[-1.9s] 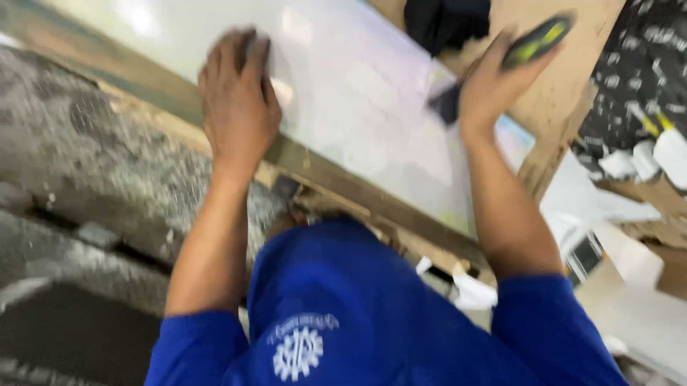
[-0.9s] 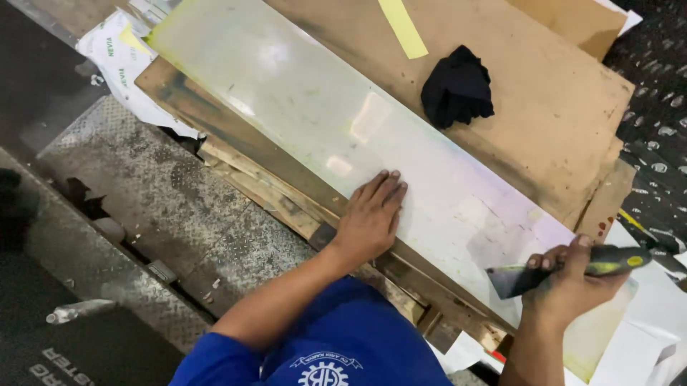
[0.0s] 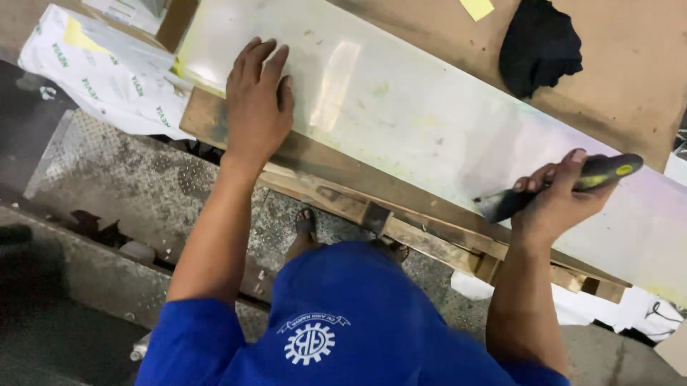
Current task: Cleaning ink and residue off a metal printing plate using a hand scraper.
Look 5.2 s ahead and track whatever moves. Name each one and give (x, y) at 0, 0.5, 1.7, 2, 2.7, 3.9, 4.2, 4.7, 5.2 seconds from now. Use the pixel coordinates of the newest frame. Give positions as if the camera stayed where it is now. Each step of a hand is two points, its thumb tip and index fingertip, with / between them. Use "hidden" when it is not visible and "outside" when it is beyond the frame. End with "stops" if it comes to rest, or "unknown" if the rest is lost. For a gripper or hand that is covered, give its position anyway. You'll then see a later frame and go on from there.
hand scraper with black and yellow handle: (558, 187) (521, 118) (529, 128) (530, 130) (499, 130) (486, 125) (453, 146) (448, 155) (443, 58)
left hand: (286, 80)/(282, 50) (291, 86)/(288, 56) (293, 86)/(290, 62) (293, 83)/(290, 59) (293, 88)/(292, 63) (295, 91)/(292, 64) (294, 92)/(290, 66) (292, 92)/(290, 66) (361, 168)/(355, 158)
right hand: (580, 149)/(590, 158) (532, 87)/(590, 91) (535, 98)/(585, 100) (530, 101)/(570, 98) (511, 95)/(558, 94) (491, 90)/(546, 90) (454, 111)/(506, 103) (443, 127)/(482, 121) (437, 25)/(476, 16)

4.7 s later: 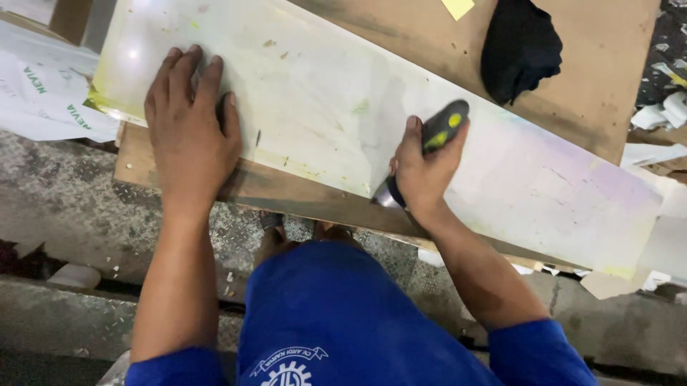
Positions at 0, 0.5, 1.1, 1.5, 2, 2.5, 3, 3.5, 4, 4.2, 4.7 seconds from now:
hand scraper with black and yellow handle: (422, 152) (404, 34) (308, 23) (272, 67) (213, 18) (182, 2) (168, 36) (159, 35) (162, 28) stops
long ink-stained metal printing plate: (386, 124) (386, 124) (386, 124) (386, 124) (386, 124) (386, 124) (367, 96) (362, 91) (366, 90) stops
left hand: (220, 101)/(209, 67) (326, 186)/(317, 176) (325, 188)/(312, 189) (323, 184)/(311, 190) (325, 185)/(312, 189) (123, 112)/(98, 106) (137, 89)/(142, 99) (142, 95)/(142, 102) (143, 92)/(148, 100) stops
right hand: (413, 122)/(455, 108) outside outside (235, 36)/outside outside outside (112, 14)/outside (101, 20)/outside (107, 14)/outside (108, 21)/outside (110, 13)/outside

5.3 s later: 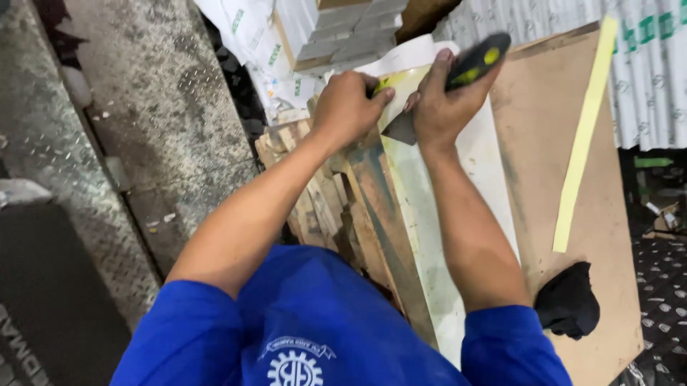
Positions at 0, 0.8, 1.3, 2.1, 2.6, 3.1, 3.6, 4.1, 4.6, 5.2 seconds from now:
hand scraper with black and yellow handle: (448, 88) (450, 90) (450, 95) (454, 92) (454, 98) (451, 94) (447, 95) (444, 110) stops
right hand: (443, 55)/(498, 40) (443, 60)/(468, 53) (446, 61)/(498, 45) (446, 62)/(479, 50) (451, 65)/(487, 55) (445, 63)/(482, 47) (436, 64)/(461, 55) (437, 79)/(462, 76) (430, 82)/(458, 68) (437, 82)/(463, 77)

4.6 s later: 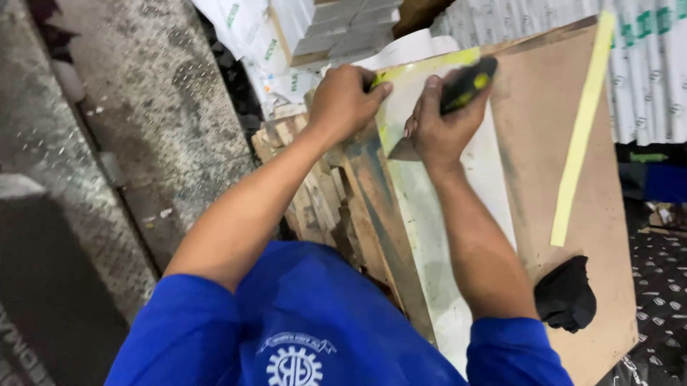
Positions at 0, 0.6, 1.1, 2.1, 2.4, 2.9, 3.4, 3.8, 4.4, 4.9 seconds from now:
hand scraper with black and yellow handle: (443, 109) (445, 110) (446, 105) (450, 108) (451, 110) (446, 123) (445, 140) (464, 166) (468, 172) (517, 208)
long ink-stained metal printing plate: (464, 223) (459, 223) (465, 222) (465, 222) (469, 221) (467, 224) (466, 232) (464, 249) (475, 271) (479, 296)
left hand: (391, 86)/(376, 86) (389, 83)/(375, 85) (389, 86)/(374, 90) (393, 83)/(379, 83) (391, 83)/(377, 83) (393, 81)/(379, 86) (398, 82)/(382, 87) (397, 84)/(382, 84) (397, 84)/(378, 85) (417, 265)/(435, 228)
right hand: (431, 80)/(459, 67) (439, 80)/(465, 75) (433, 75)/(462, 67) (444, 77)/(469, 75) (438, 78)/(459, 77) (432, 92)/(455, 86) (430, 110)/(451, 109) (453, 135)/(472, 137) (465, 145)/(484, 148) (520, 176)/(532, 184)

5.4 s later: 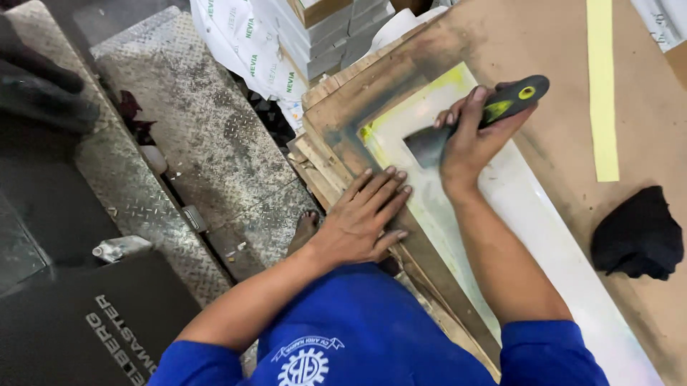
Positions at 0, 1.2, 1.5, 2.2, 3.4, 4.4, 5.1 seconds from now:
hand scraper with black and yellow handle: (476, 120) (518, 211) (451, 185) (426, 171) (418, 177) (415, 171) (411, 171)
left hand: (408, 236)/(415, 190) (412, 235)/(417, 189) (410, 235)/(412, 197) (409, 238)/(404, 202) (402, 229)/(400, 201) (409, 224)/(400, 191) (407, 220)/(399, 187)
right hand: (474, 90)/(503, 84) (481, 204)/(469, 173) (417, 176)/(400, 147) (400, 175)/(385, 144) (387, 174)/(366, 145) (385, 170)/(357, 142) (377, 164)/(352, 143)

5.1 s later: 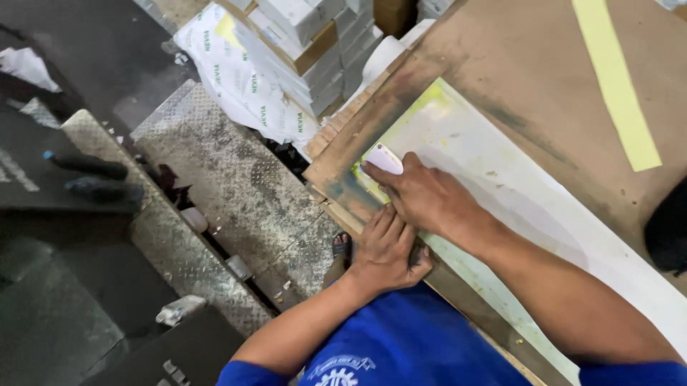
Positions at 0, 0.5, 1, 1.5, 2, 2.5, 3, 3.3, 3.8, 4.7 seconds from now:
right hand: (388, 191)/(361, 170) (386, 188)/(363, 169) (389, 184)/(364, 165) (384, 188)/(360, 168) (394, 198)/(372, 174) (395, 201)/(368, 176) (395, 203)/(367, 178) (400, 198)/(377, 172) (389, 190)/(367, 166) (392, 186)/(374, 164)

